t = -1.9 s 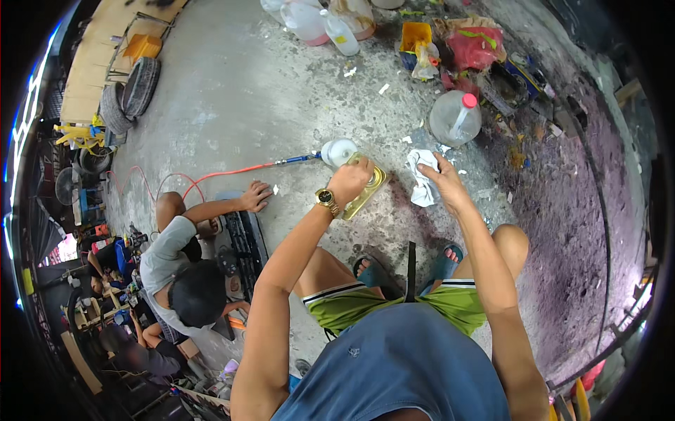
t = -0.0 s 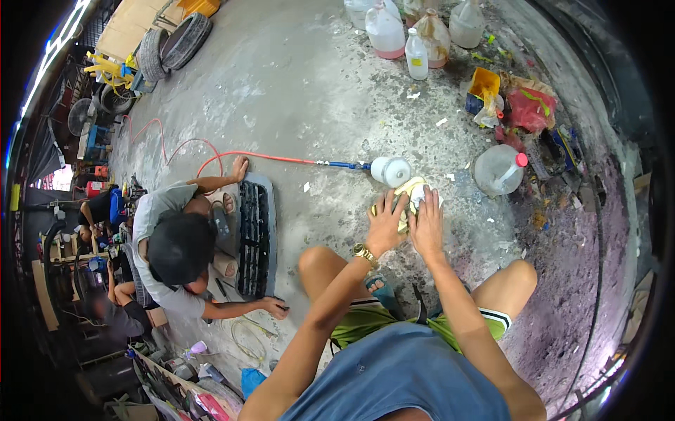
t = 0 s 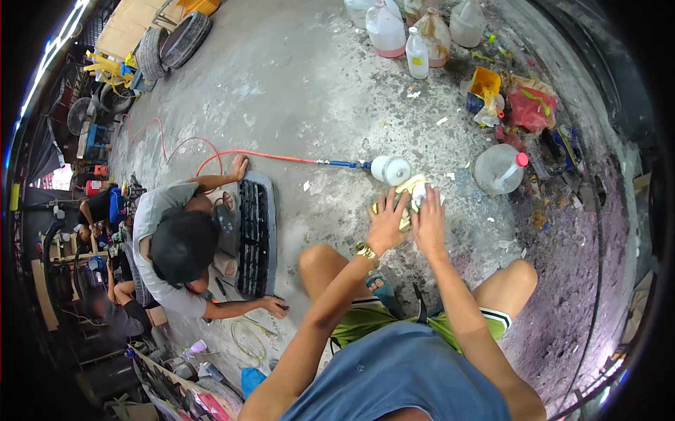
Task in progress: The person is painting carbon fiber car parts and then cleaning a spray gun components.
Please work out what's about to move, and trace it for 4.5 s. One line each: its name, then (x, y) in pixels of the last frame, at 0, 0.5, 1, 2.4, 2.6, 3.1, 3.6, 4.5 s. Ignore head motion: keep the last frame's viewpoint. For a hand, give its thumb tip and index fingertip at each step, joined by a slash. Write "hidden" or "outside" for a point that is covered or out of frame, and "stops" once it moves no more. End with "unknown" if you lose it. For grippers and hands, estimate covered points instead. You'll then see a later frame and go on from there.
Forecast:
white cleaning rag: (420, 195) (428, 189) (421, 192) (497, 174) (489, 179) (475, 223) (490, 202) (462, 208)
left hand: (408, 230)/(406, 193) (416, 225)/(414, 187) (413, 227)/(407, 193) (518, 199)/(502, 167) (517, 193)/(495, 164) (506, 177)/(485, 125) (503, 208)/(496, 172) (459, 178)/(476, 161)
right hand: (417, 211)/(424, 196) (429, 203)/(433, 189) (425, 204)/(425, 197) (508, 190)/(496, 174) (510, 190)/(497, 175) (486, 207)/(482, 193) (511, 202)/(493, 188) (462, 144)/(461, 110)

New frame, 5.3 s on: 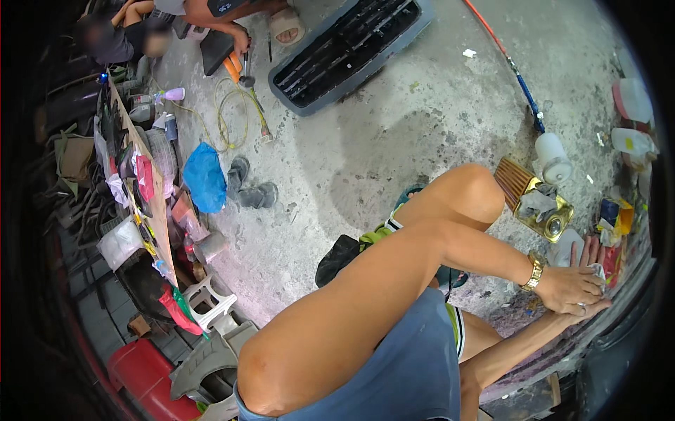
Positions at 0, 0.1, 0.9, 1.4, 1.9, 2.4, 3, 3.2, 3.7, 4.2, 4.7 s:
white cleaning rag: (597, 276) (597, 262) (575, 253) (572, 268) (575, 268) (554, 278) (548, 272) (548, 252) (586, 258) (585, 232) (577, 229)
left hand: (596, 310)/(607, 290) (586, 307)/(594, 293) (593, 236)/(590, 227) (562, 296)/(570, 279) (577, 270)/(575, 256) (563, 297)/(548, 285) (582, 251)/(575, 259) (587, 231)/(586, 233) (603, 239)/(605, 227) (596, 269)/(601, 237) (598, 162)/(613, 175)
right hand: (603, 292)/(602, 258) (602, 299)/(603, 263) (575, 270)/(589, 257) (587, 289)/(574, 264) (580, 294)/(587, 276) (571, 296)/(581, 273) (613, 244)/(623, 231) (590, 241)/(600, 231) (590, 258)/(583, 239) (584, 233)/(575, 213) (585, 228)/(577, 207)

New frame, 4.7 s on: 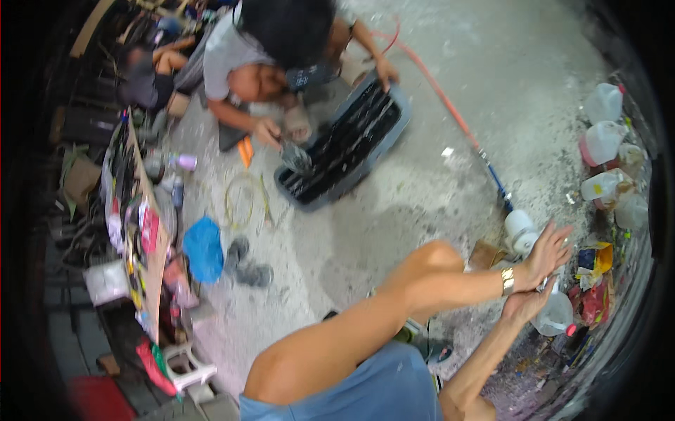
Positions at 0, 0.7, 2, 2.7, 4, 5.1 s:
white cleaning rag: (546, 282) (548, 288) (565, 270) (558, 264) (557, 272) (581, 259)
left hand: (553, 220)/(573, 224) (572, 228)/(573, 218) (575, 234)/(579, 228) (538, 297)/(541, 288) (573, 217)/(580, 213) (578, 241)/(586, 235)
right hand: (553, 279)/(544, 264) (546, 292)/(546, 281) (557, 276)/(552, 268) (553, 268)/(557, 260) (552, 275)/(551, 271) (578, 257)/(580, 243)

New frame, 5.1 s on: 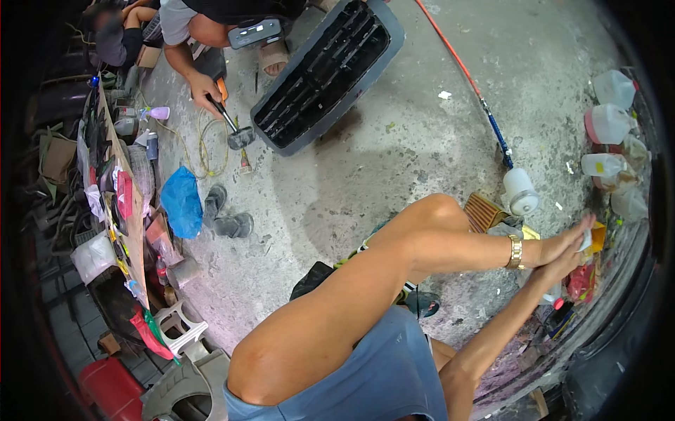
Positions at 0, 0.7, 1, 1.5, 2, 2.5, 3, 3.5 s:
white cleaning rag: (583, 240) (549, 247) (583, 230) (587, 224) (585, 233) (543, 256) (565, 249) (537, 273)
left hand: (586, 222)/(590, 215) (577, 182)/(585, 172) (588, 236)/(591, 221) (581, 219)/(586, 227) (581, 209)/(591, 234) (593, 210)/(593, 192) (585, 199)/(592, 210) (561, 160)/(580, 178)
right hand: (582, 238)/(584, 222) (552, 245)/(548, 235) (583, 229)/(581, 215) (586, 227)/(581, 217) (582, 237)/(583, 227) (551, 248)/(550, 236) (566, 239)/(577, 228) (549, 275)/(554, 259)

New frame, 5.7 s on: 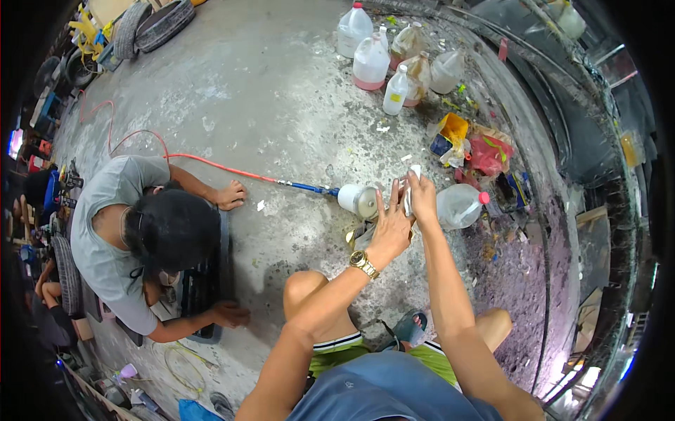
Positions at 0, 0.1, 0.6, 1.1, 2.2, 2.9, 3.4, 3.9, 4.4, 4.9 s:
white cleaning rag: (411, 189) (411, 192) (433, 196) (439, 198) (356, 246) (426, 225) (401, 199) (408, 189) (417, 193) (393, 204)
left hand: (406, 227)/(415, 200) (405, 227)/(413, 203) (411, 232)/(420, 218) (425, 226)/(427, 206) (342, 240)/(334, 239) (421, 208)/(412, 203) (419, 218)/(383, 173) (443, 229)/(413, 184) (445, 247)/(431, 204) (404, 246)/(400, 221)
right hand: (405, 178)/(404, 178) (407, 180)/(402, 185) (444, 177)/(426, 177) (453, 182)/(435, 188) (363, 236)/(368, 224) (438, 218)/(436, 215) (412, 211)/(402, 195) (423, 199)/(411, 179) (428, 182)/(413, 185) (397, 197)/(390, 193)

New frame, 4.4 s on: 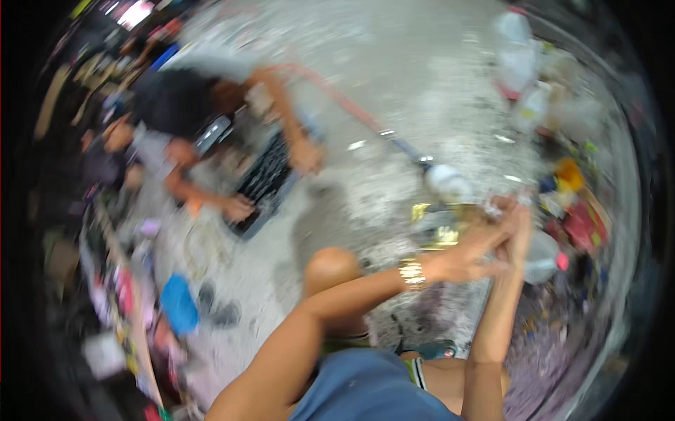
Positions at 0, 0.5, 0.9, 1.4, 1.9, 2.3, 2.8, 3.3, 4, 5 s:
white cleaning rag: (508, 205) (480, 196) (489, 204) (473, 219) (469, 223) (463, 236) (461, 240) (463, 235) (467, 228) (466, 195)
left hand: (504, 274)/(516, 221) (466, 250)/(478, 222) (468, 246)/(481, 229) (461, 191)/(461, 142) (459, 199)/(467, 155) (463, 207)/(478, 168) (463, 208)/(484, 182) (465, 208)/(482, 173) (461, 200)/(470, 156) (463, 191)/(477, 139)
right hand: (524, 201)/(509, 196) (487, 190)/(483, 184) (496, 194)/(486, 187) (481, 206)/(467, 192) (471, 200)/(457, 195) (473, 208)/(461, 189) (473, 207)/(457, 188) (474, 208)/(457, 187) (475, 202)/(463, 191) (471, 191)/(460, 196)

